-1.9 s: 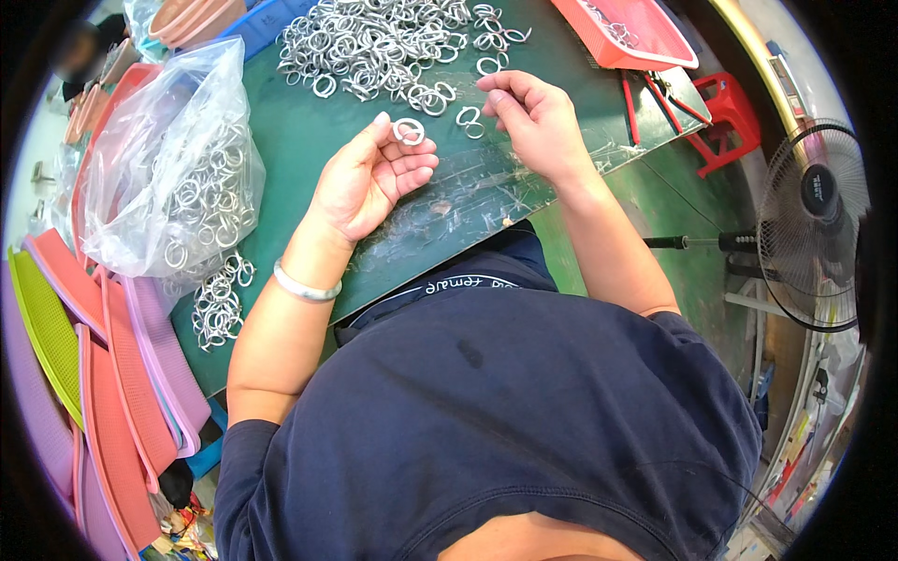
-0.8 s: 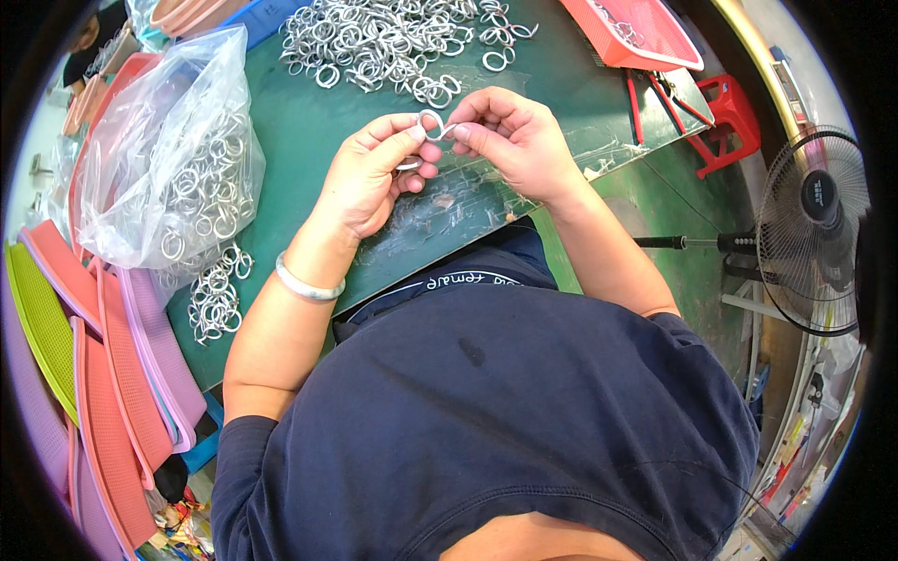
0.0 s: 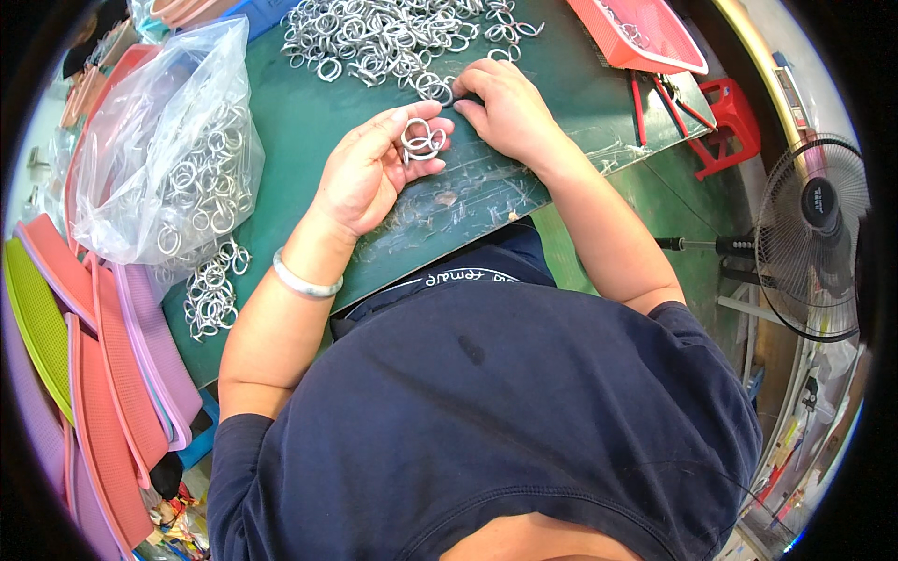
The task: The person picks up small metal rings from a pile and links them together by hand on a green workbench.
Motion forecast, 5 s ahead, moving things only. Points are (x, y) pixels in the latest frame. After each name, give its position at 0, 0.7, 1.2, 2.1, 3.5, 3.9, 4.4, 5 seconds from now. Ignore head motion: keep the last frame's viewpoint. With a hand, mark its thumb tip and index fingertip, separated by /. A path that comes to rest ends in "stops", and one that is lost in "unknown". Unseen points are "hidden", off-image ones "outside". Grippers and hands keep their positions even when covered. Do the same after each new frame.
handful of silver metal rings: (418, 142) (398, 149) (411, 158) (393, 148) (384, 140) (376, 137) (378, 156) (395, 158)
left hand: (399, 110)/(436, 111) (401, 124)/(414, 110) (416, 115)/(433, 106) (382, 110)/(413, 122) (428, 130)/(415, 107) (415, 127)/(410, 109) (367, 102)/(363, 141) (399, 111)/(413, 117)
right hand: (463, 104)/(459, 87) (458, 113)/(453, 82) (437, 137)/(438, 81) (455, 120)/(453, 107) (442, 124)/(431, 115) (442, 99)/(445, 72) (438, 97)/(442, 92) (444, 91)/(427, 101)

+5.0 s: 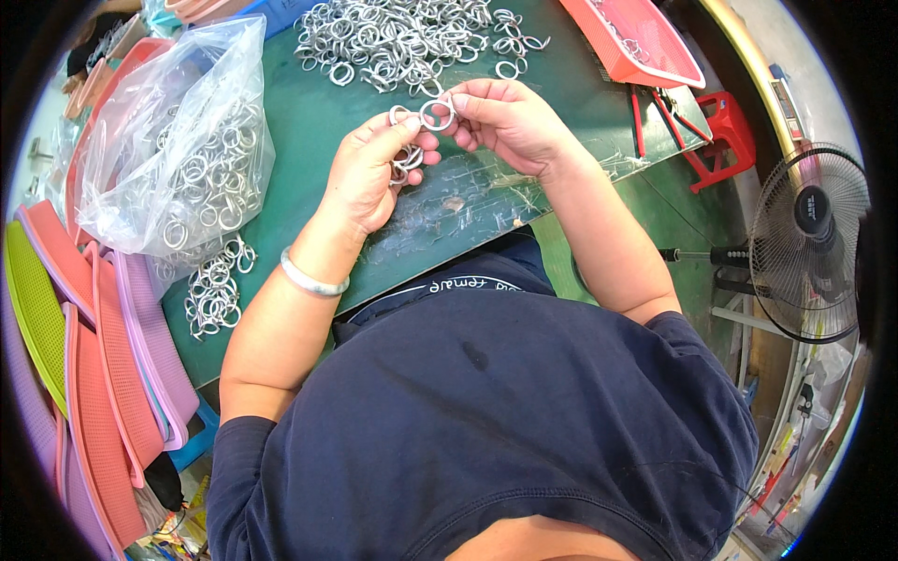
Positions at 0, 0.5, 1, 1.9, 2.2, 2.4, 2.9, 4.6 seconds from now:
handful of silver metal rings: (406, 163) (406, 160) (413, 154) (162, 43) hidden hidden hidden hidden
small cluster of silver rings: hidden hidden hidden hidden hidden (424, 106) (429, 123) (429, 123)
left hand: (412, 117)/(425, 124) (409, 113)/(429, 111) (419, 124)/(422, 104) outside (124, 122)/(117, 122) (282, 94)/(277, 72) (380, 156)/(373, 143) (383, 137)/(411, 112)
right hand: (456, 99)/(438, 108) (450, 109)/(436, 103) (469, 101)/(452, 92) (441, 90)/(438, 38) (415, 96)/(392, 54) (439, 121)/(411, 96) (479, 133)/(463, 93) (449, 134)/(444, 107)

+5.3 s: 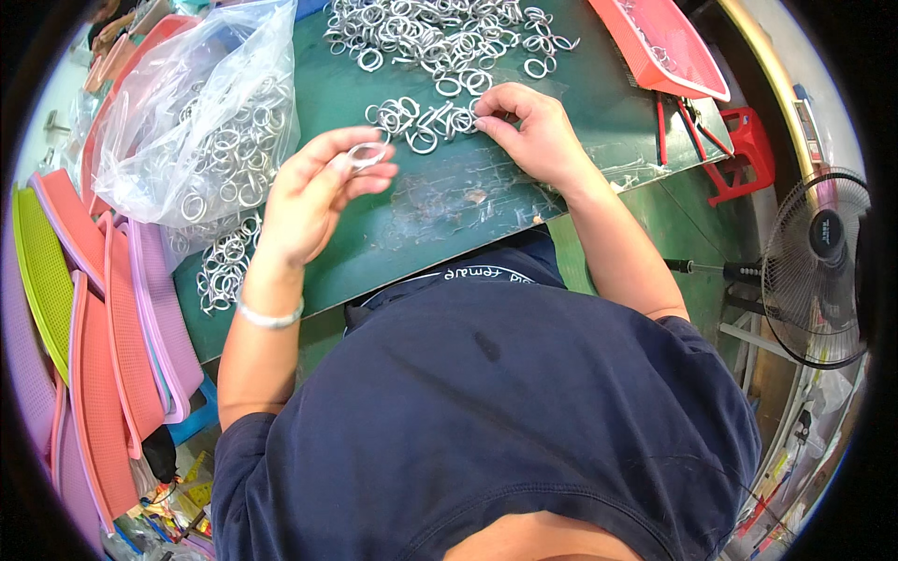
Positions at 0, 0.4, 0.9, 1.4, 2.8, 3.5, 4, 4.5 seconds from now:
linked pair of silver rings: (368, 153) (284, 228) (274, 228) stops
handful of silver metal rings: (474, 112) (489, 102) (450, 120) (446, 120) (388, 149) (389, 158) (405, 168) (402, 172)
left hand: (348, 160)/(372, 136) (264, 241)/(279, 219) (426, 140)/(434, 122) (417, 114)/(441, 120) (359, 93)/(414, 106) (385, 104)/(425, 111) (420, 117)/(438, 127) (411, 119)/(430, 129)
right hand: (484, 122)/(484, 110) (496, 110)/(498, 92) (475, 132)/(467, 106) (470, 124)/(461, 115) (473, 131)/(472, 104) (465, 130)/(468, 101) (447, 145)/(447, 116) (440, 147)/(438, 108)

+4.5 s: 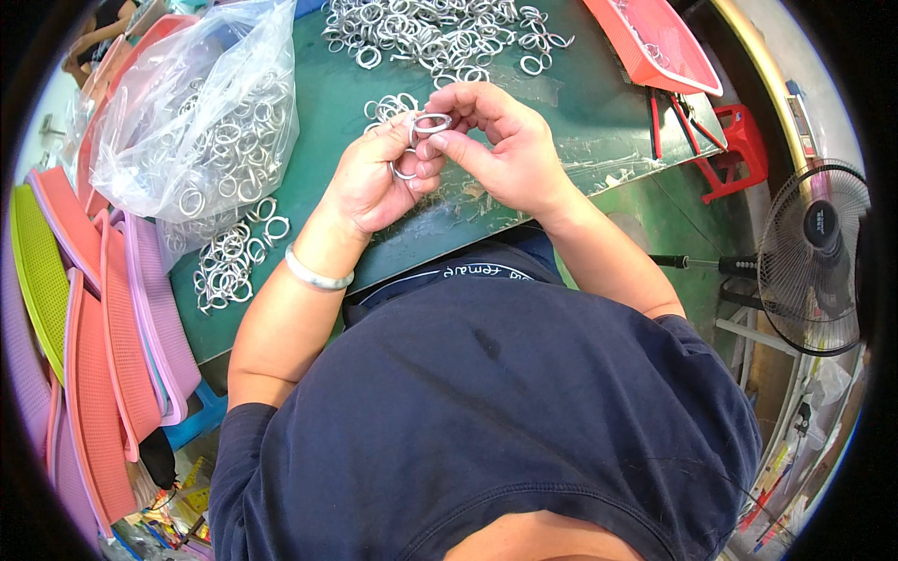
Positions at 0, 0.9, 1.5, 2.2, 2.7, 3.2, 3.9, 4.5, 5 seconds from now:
handful of silver metal rings: (403, 165) (414, 168) (400, 156) (402, 160) (412, 152) (402, 152) (407, 159) (389, 179) (363, 203)
left hand: (411, 114)/(430, 123) (410, 107)/(459, 140) (398, 108)/(418, 123) (412, 116)/(425, 125) (453, 154)/(441, 144) (459, 146)/(428, 117) (466, 157)/(433, 123) (449, 169)/(415, 147) (414, 183)/(384, 169)
right hand: (440, 140)/(438, 102) (466, 99)/(457, 96) (469, 118)/(474, 109) (468, 121)/(466, 115) (468, 128)/(460, 118) (454, 139)/(448, 131) (444, 146)/(438, 138) (433, 167)/(426, 160) (408, 188)/(394, 185)

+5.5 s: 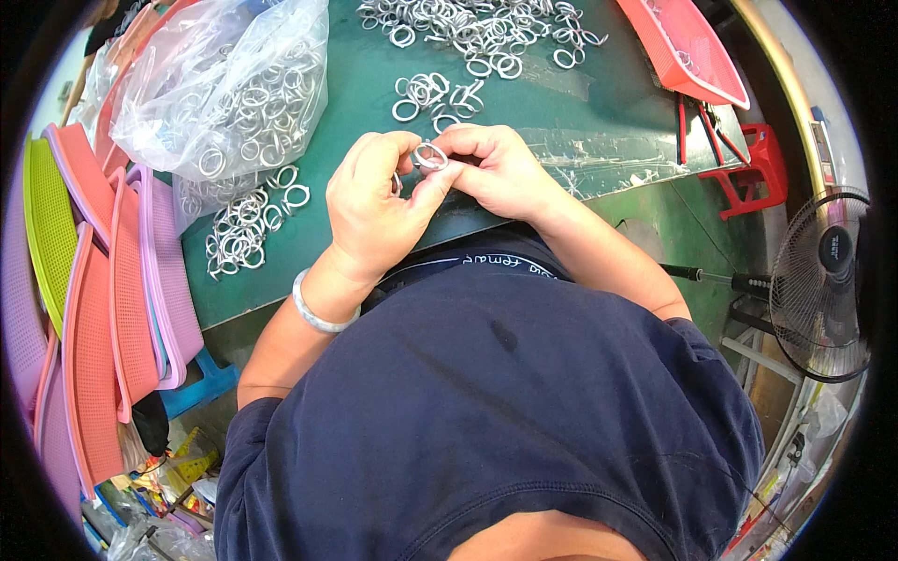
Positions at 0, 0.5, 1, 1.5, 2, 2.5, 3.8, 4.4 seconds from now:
handful of silver metal rings: (396, 184) (381, 176) (407, 185) (410, 184) (408, 178) (406, 177) (425, 166) (415, 170)
left hand: (448, 166)/(421, 148) (390, 127)/(396, 127) (417, 135)/(428, 156) (423, 146)/(427, 152) (408, 132)/(429, 133) (403, 131)/(425, 142) (429, 130)/(442, 117) (417, 132)/(434, 110)
right hand: (432, 169)/(420, 165) (451, 147)/(434, 133) (465, 143)/(444, 107) (468, 137)/(465, 89) (465, 159)/(453, 144) (468, 137)/(462, 121) (481, 128)/(483, 118) (489, 131)/(489, 121)

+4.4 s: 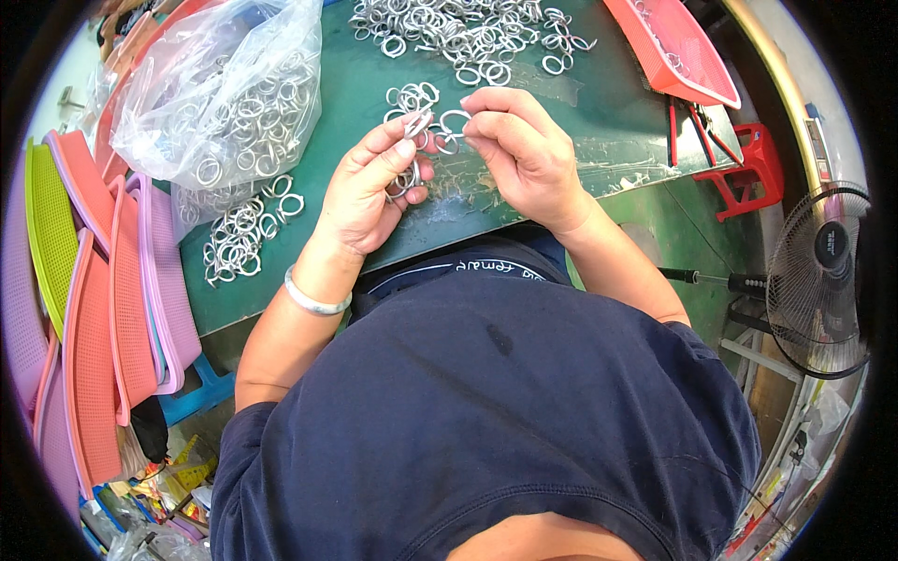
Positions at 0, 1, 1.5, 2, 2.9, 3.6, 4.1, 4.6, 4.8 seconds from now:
clear plastic bag of metal rings: (222, 98) (222, 98) (222, 98) (222, 98) (222, 98) (220, 93) (186, 74) (218, 48) (218, 48)
handful of silver metal rings: (404, 178) (421, 185) (418, 187) (422, 188) hidden hidden hidden hidden hidden
left hand: (405, 140)/(422, 119) (431, 143)/(438, 145) (422, 145)/(446, 147) (415, 141)/(444, 150) (186, 32)/(177, 25) (127, 52)/(119, 60) unknown
right hand: (475, 137)/(475, 128) (469, 138)/(466, 122) (457, 148)/(455, 135) (446, 172)/(442, 155) (457, 115)/(452, 96) outside unknown

